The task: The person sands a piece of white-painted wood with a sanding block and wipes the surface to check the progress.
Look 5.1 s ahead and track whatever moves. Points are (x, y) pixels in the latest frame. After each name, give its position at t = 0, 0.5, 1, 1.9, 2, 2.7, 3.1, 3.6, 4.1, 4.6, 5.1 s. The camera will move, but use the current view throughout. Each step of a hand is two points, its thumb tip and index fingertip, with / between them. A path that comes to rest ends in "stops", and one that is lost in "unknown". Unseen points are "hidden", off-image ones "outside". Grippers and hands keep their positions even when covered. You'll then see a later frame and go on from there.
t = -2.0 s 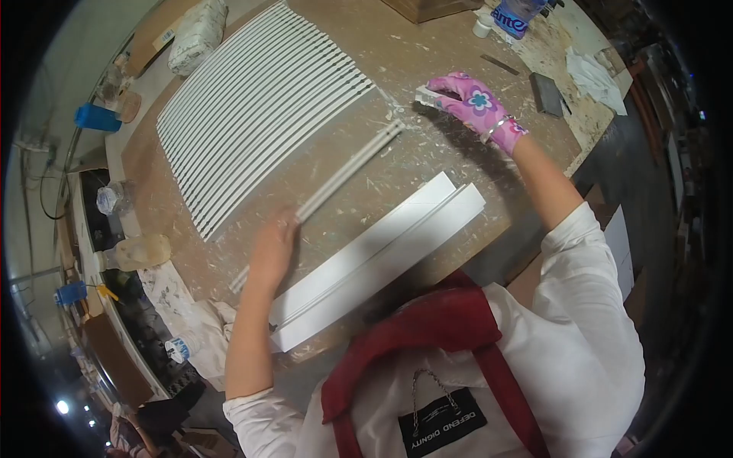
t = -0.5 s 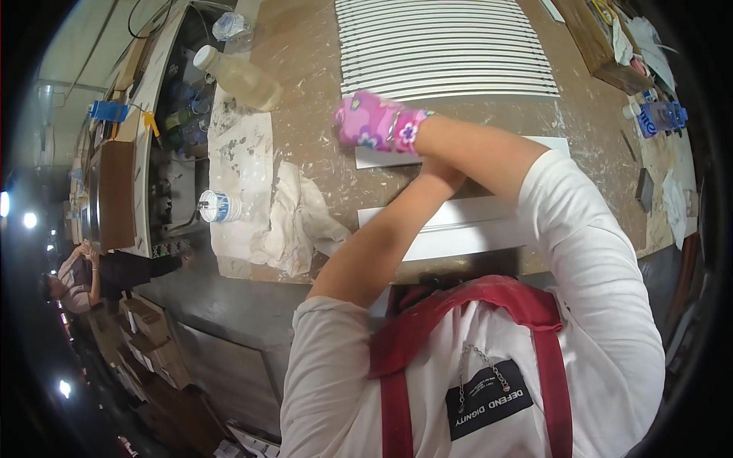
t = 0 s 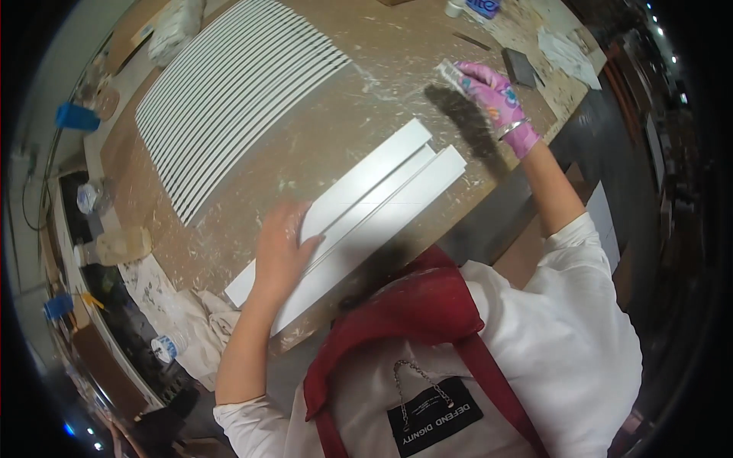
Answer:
small sanding block: (451, 77) (428, 95) (364, 65) hidden hidden (394, 67) (408, 99) (371, 98) (318, 101) (442, 95) (414, 82)
white wooden slat: (324, 212) (340, 229) (340, 229) (340, 229) (340, 229) (340, 229) (340, 229) (340, 229) (340, 229) hidden hidden
white wooden slat: (257, 133) (253, 133) (272, 152) (300, 173) (302, 172) (283, 158) (284, 155) (300, 149) (290, 155) (334, 217) (338, 230)
left hand: (316, 238)/(306, 207) (280, 178)/(259, 146) (270, 168)/(262, 146) (315, 182)/(309, 168) (315, 181)/(310, 167) (284, 175)/(270, 156) (282, 174)/(268, 154) (295, 166)/(285, 146) (286, 174)/(272, 154) (320, 251)/(309, 226) (270, 176)/(247, 146)
right hand: (459, 81)/(452, 67) (442, 95)/(432, 87) (374, 67)/(371, 58) (223, 262)/(225, 255) (222, 262)/(222, 255) (403, 65)/(395, 55) (410, 94)/(402, 88) (211, 240)/(214, 232) (331, 108)/(321, 96) (456, 99)/(447, 86) (425, 84)/(416, 75)

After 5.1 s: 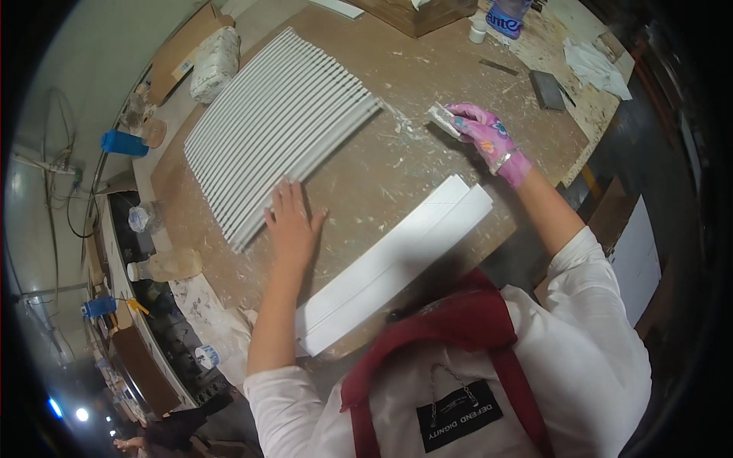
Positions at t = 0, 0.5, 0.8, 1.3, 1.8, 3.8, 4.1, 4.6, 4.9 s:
small sanding block: (444, 119) (388, 108) (409, 111) hidden hidden (262, 181) (460, 74) (465, 113) (447, 113)
white wooden slat: (300, 173) (311, 183) (313, 197) (336, 204) (343, 203) (323, 207) (335, 215) (383, 254) (383, 254)
white wooden slat: hidden hidden hidden hidden hidden hidden (292, 162) (292, 162) (306, 175)
left hand: (314, 212)/(292, 184) (307, 205)/(296, 185) (316, 213)/(304, 194) (341, 211)/(331, 198) (346, 210)/(339, 196) (332, 205)/(324, 192) (332, 233)/(317, 212) (329, 224)/(313, 196) (325, 211)/(301, 182)
right hand: (454, 121)/(446, 111) (399, 113)/(396, 102) (420, 113)/(412, 104) (278, 279)/(279, 275) (276, 256)/(269, 257) (282, 186)/(263, 172) (476, 79)/(466, 61) (479, 117)/(472, 110) (462, 109)/(454, 104)

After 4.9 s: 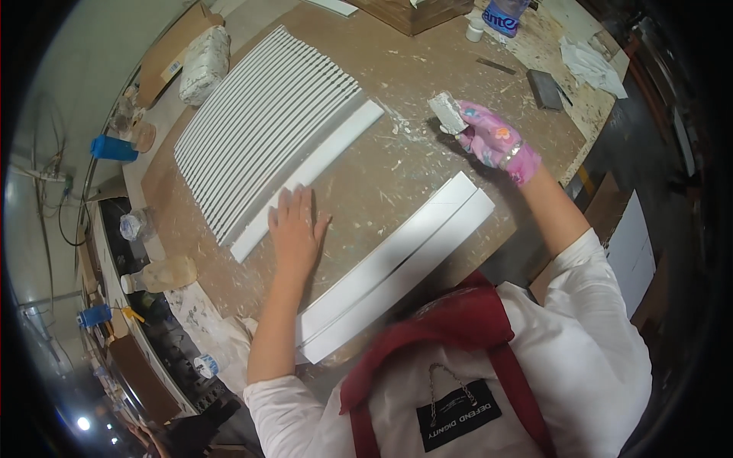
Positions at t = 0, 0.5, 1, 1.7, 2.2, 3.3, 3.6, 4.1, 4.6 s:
small sanding block: (448, 113) (386, 109) (336, 147) (264, 184) (384, 104) (272, 166) (481, 84) (467, 129) (452, 113)
white wooden slat: (301, 177) (306, 183) (319, 209) (312, 194) (313, 188) (318, 198) (345, 228) (375, 255) (386, 258)
white wooden slat: hidden hidden hidden hidden hidden hidden (282, 165) (282, 165) (297, 173)
left hand: (321, 215)/(296, 186) (300, 201)/(288, 183) (332, 218)/(317, 200) (304, 193)/(300, 177) (310, 210)/(298, 192) (325, 212)/(313, 194) (334, 266)/(319, 240) (376, 314)/(367, 283) (315, 213)/(291, 184)
right hand: (463, 110)/(454, 104) (390, 113)/(389, 101) (351, 150)/(335, 133) (279, 183)/(262, 170) (391, 106)/(388, 93) (301, 169)/(276, 151) (493, 90)/(484, 72) (485, 135)/(476, 117) (459, 110)/(451, 102)

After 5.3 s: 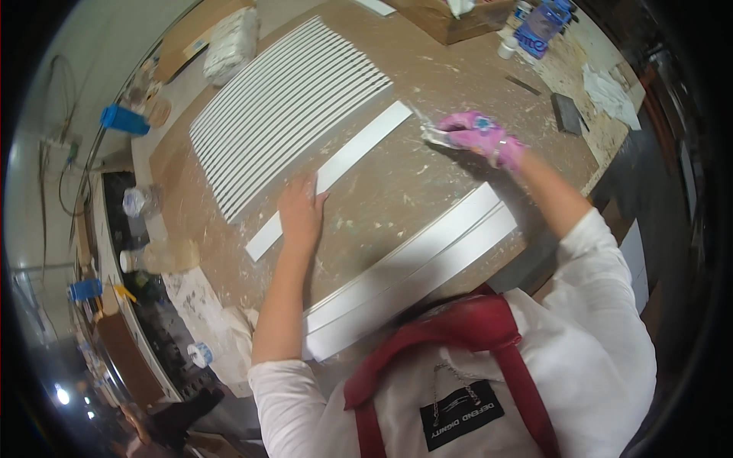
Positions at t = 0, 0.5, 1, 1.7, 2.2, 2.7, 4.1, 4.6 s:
small sanding block: (436, 136) (407, 115) (370, 90) (419, 118) (458, 109) (503, 100) (420, 116) (248, 280)
white wooden slat: (324, 177) (363, 197) (352, 178) (346, 182) (358, 175) (353, 216) (399, 264) (399, 264)
white wooden slat: hidden hidden hidden hidden hidden (309, 149) (321, 160) (335, 210)
left hand: (326, 194)/(314, 174) (375, 208)/(370, 182) (347, 197)/(335, 180) (344, 203)/(332, 183) (344, 195)/(330, 180) (345, 253)/(332, 226) (319, 177)/(306, 159) (343, 208)/(339, 196)
right hand: (449, 138)/(441, 131) (282, 280)/(275, 270) (382, 101)/(367, 80) (428, 122)/(420, 112) (255, 237)/(247, 232) (516, 111)/(508, 89) (427, 117)/(425, 114) (263, 279)/(244, 276)

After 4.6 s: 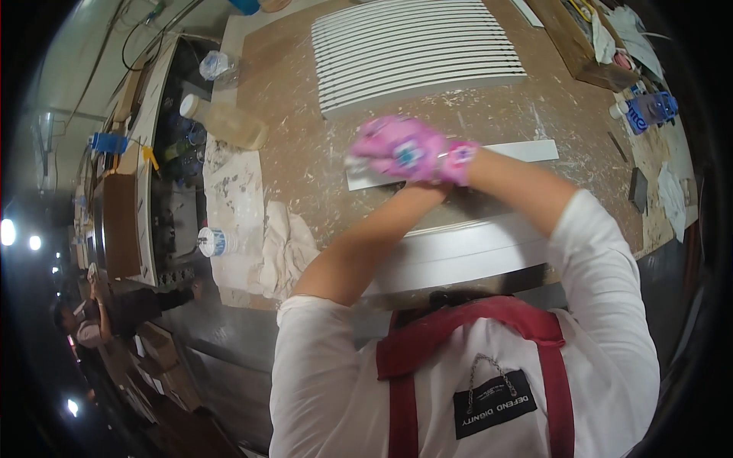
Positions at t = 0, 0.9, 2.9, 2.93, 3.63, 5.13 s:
small sanding block: (356, 163) (560, 128) (602, 192) (603, 189) (567, 116) (577, 100)
white wooden slat: (452, 158) (466, 134) (467, 233) (469, 239) stops
white wooden slat: hidden hidden (494, 88) (494, 88) (466, 103) (465, 128)
left hand: (460, 160)/(458, 149) (461, 146)/(460, 124) (456, 277)/(472, 235) (461, 258)/(476, 211) (452, 121)/(451, 97) (463, 140)/(461, 120)
right hand: (373, 171)/(354, 157) (565, 134)/(564, 124) (608, 201)/(608, 189) (610, 201)/(609, 189) (571, 118)/(568, 111) (581, 106)/(577, 93)

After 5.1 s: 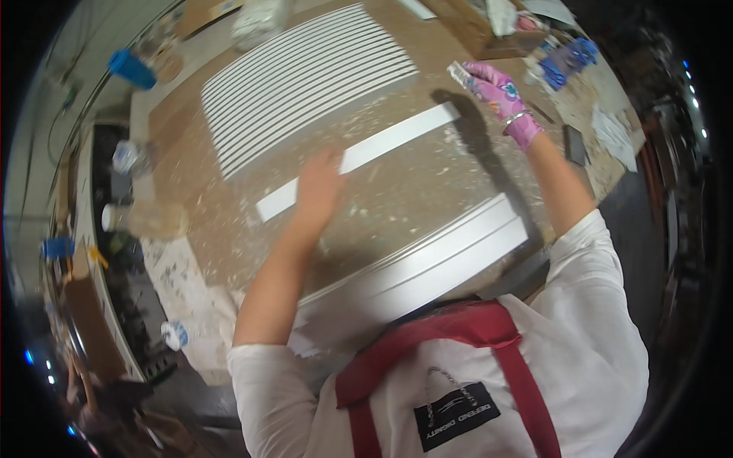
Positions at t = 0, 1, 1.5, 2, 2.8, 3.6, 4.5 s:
small sanding block: (462, 77) (501, 90) (524, 99) (519, 162) (469, 102) (260, 237) (445, 95)
white wooden slat: (353, 157) (363, 150) (344, 173) (398, 267) stops
white wooden slat: hidden hidden (321, 108) (321, 108) (331, 133) (350, 171) (348, 146)
left hand: (352, 174)/(343, 154) (358, 170)/(354, 150) (343, 198)/(334, 170) (365, 264)/(362, 230) (329, 155)/(319, 131) (367, 175)/(362, 158) (340, 165)/(335, 142)
right hand: (468, 81)/(459, 69) (263, 207)/(263, 204) (531, 112)/(525, 88) (530, 169)/(525, 156) (476, 105)/(470, 94) (285, 216)/(271, 203) (455, 100)/(451, 90)

